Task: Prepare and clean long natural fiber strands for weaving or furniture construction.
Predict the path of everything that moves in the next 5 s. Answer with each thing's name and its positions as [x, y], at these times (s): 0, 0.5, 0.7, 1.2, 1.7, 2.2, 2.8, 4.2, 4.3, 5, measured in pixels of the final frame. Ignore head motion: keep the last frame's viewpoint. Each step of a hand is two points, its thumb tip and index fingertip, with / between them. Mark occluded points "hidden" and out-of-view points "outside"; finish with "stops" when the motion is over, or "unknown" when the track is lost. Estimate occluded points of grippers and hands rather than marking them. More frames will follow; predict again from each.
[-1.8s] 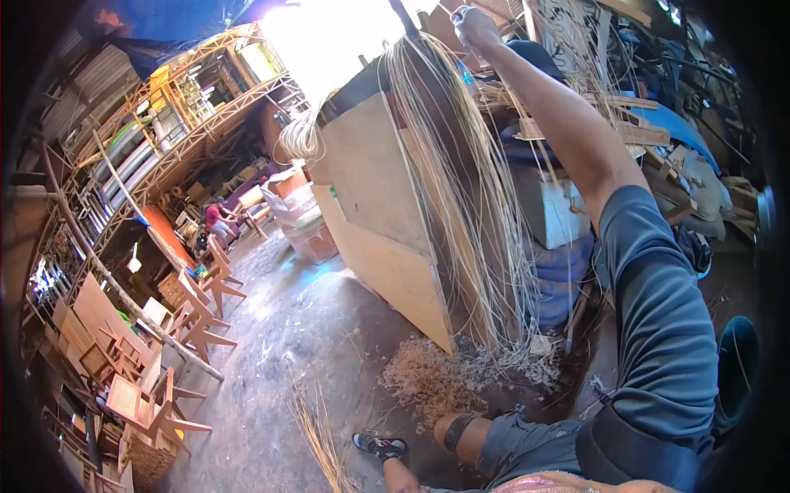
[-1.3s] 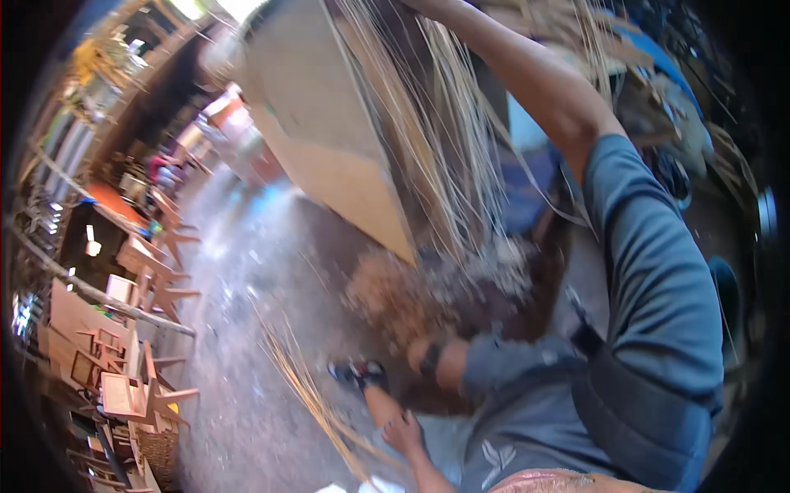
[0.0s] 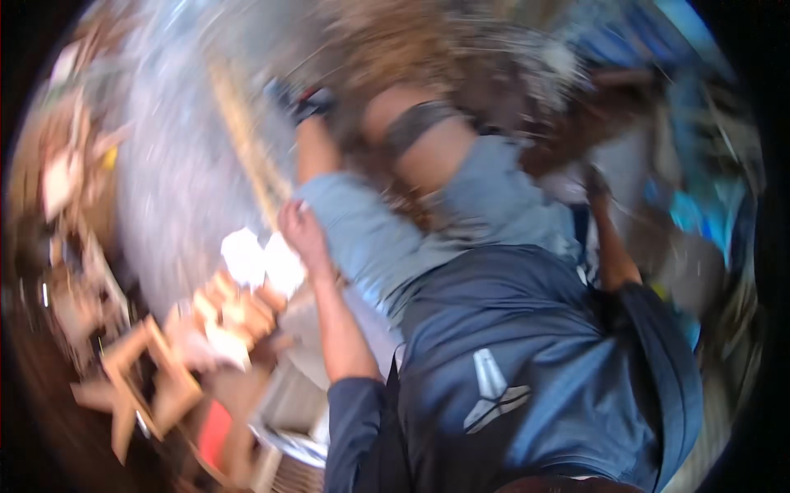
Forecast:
long-handled scraping knife: [565, 130] [530, 214] [428, 195] [261, 181] [259, 359] hidden [246, 73] [367, 124] [364, 127] [467, 82]
long tan rattan strand: hidden [283, 240] [283, 240] [249, 239] [231, 309] [157, 316] hidden [295, 234] [294, 236] [332, 200]
left hand: [304, 209]/[298, 203] [289, 285]/[293, 285] [290, 258]/[286, 259] [267, 253]/[271, 252] [265, 371]/[271, 366] [247, 440]/[251, 434] [211, 322]/[210, 306] [281, 356]/[289, 360] [280, 355]/[287, 359] [328, 233]/[328, 224]
right hand: [588, 184]/[589, 168] [510, 175]/[514, 178] [401, 157]/[410, 159] [239, 148]/[250, 144] [230, 353]/[243, 353] unknown

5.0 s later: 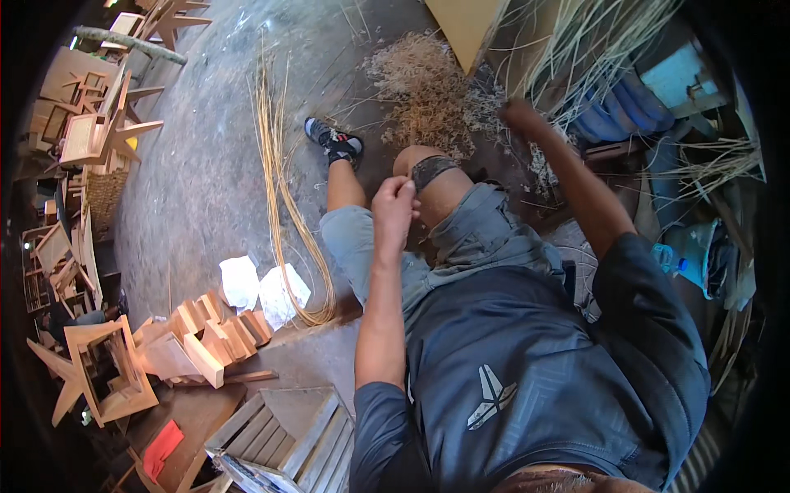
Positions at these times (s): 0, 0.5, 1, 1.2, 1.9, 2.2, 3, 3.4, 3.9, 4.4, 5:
long-handled scraping knife: [515, 121] [459, 156] [455, 159] [455, 149] [447, 169] [443, 153] [438, 152] [489, 109] [436, 157] [427, 174] [428, 159]
long tan rattan strand: [412, 173] [442, 174] [441, 179] [436, 201] [436, 161] [425, 213] [422, 205] [414, 194] [418, 204] [421, 165] [409, 221]
left hand: [413, 183]/[411, 181] [440, 197]/[437, 212] [434, 209]/[434, 225] [411, 319]/[412, 335] [435, 175]/[437, 193] [402, 348]/[405, 359] [401, 316]/[399, 333] [401, 244]/[411, 259] [399, 286]/[405, 295] [418, 178]/[420, 189] [360, 368]/[353, 368]
right hand: [497, 113]/[503, 115] [459, 162]/[470, 158] [456, 167]/[466, 161] [458, 157]/[468, 155] [452, 171]/[461, 163] [446, 162]/[457, 157] [438, 157]/[449, 153] [473, 98]/[469, 98] [435, 161]/[449, 156] [428, 172]/[442, 167] [428, 163]/[444, 156]

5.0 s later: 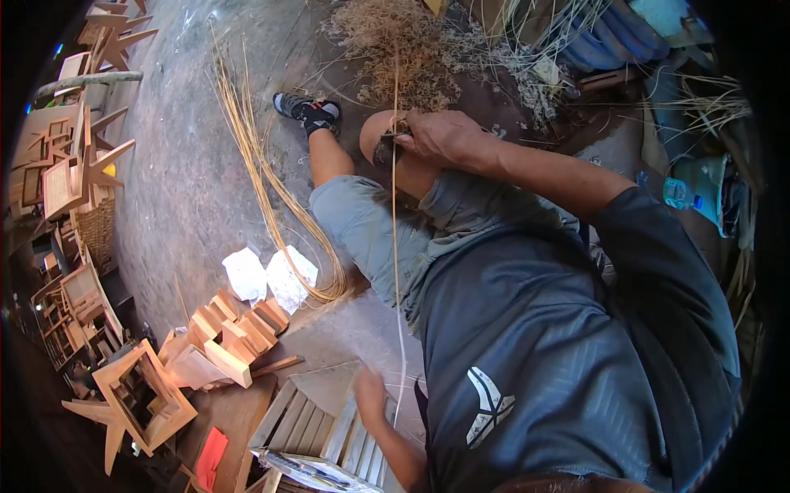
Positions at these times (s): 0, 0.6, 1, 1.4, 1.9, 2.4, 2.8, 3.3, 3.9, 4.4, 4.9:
long-handled scraping knife: [400, 136] [436, 115] [424, 126] [393, 136] [399, 160] [391, 144] [419, 336] [414, 46] [404, 155] [386, 172] [418, 142]
long tan rattan strand: [394, 210] [410, 163] [409, 163] [388, 195] [399, 115] [400, 222] [378, 185] [404, 160] [406, 146] [403, 136] [411, 214]
left hand: [377, 371]/[371, 370] [424, 202]/[424, 214] [413, 231]/[412, 243] [386, 377]/[384, 380] [377, 184]/[375, 195] [364, 381]/[376, 381] [367, 347]/[360, 336] [372, 305]/[377, 298] [381, 227]/[387, 229] [368, 192]/[368, 198] [375, 366]/[378, 369]
right hand: [400, 141]/[418, 126] [435, 121]/[444, 116] [430, 129]/[439, 119] [398, 141]/[403, 123] [403, 169]/[416, 145] [393, 144]/[414, 133] [332, 298]/[350, 298] [372, 42]/[402, 67] [403, 159]/[417, 147] [384, 181]/[396, 157] [410, 150]/[413, 126]

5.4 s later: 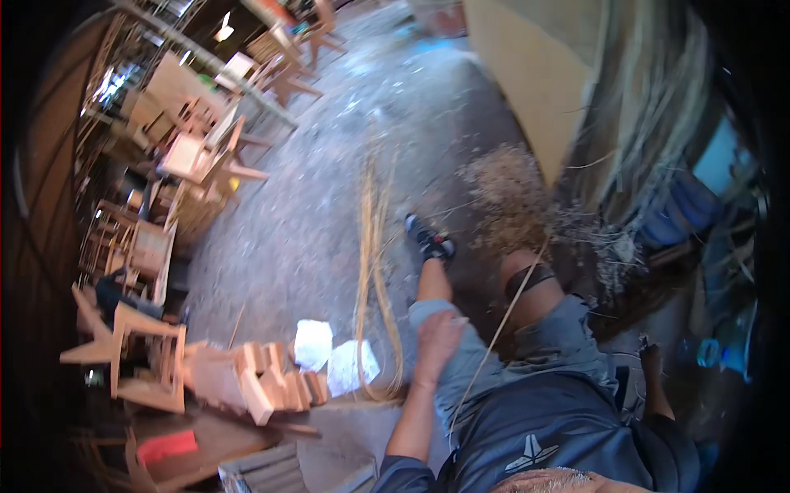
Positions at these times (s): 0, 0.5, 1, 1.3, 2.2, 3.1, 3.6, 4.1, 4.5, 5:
long-handled scraping knife: hidden hidden hidden hidden [566, 288] [548, 221] [514, 105] [554, 248] [532, 263] [555, 235]
long tan rattan strand: [509, 314] [509, 314] [509, 314] [509, 314] [530, 262] [463, 289] [485, 265] [521, 262] [517, 274] [508, 289]
left hand: [461, 321]/[454, 315] [428, 307]/[421, 306] [428, 288]/[415, 291] [440, 268]/[444, 281] [525, 278]/[521, 283] [375, 371]/[374, 378] [473, 285]/[472, 299] [526, 263]/[525, 280] [516, 295]/[514, 308] [498, 339]/[497, 353]
right hand: [643, 352]/[648, 350] [643, 380]/[651, 372] [639, 361]/[640, 356] [640, 360]/[641, 354] [550, 267]/[550, 278] [536, 191]/[538, 199] [506, 112]/[518, 110] [552, 250]/[555, 253] [535, 268]/[539, 267] [551, 242]/[553, 246]

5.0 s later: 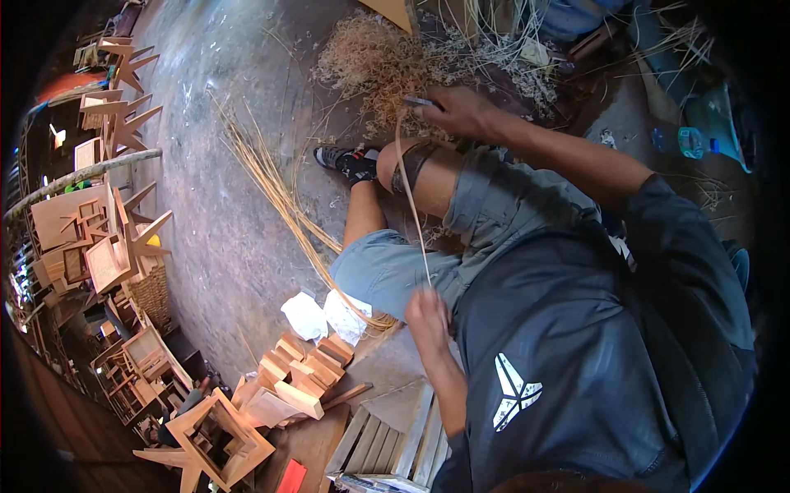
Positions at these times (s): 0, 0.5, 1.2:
long-handled scraping knife: [423, 102] [429, 159] [603, 150]
long tan rattan strand: [410, 197] [424, 193] [413, 170]
left hand: [425, 286]/[433, 302] [442, 280]/[446, 297] [447, 235]/[453, 250]
right hand: [421, 117]/[431, 116] [436, 168]/[438, 159] [605, 159]/[606, 149]

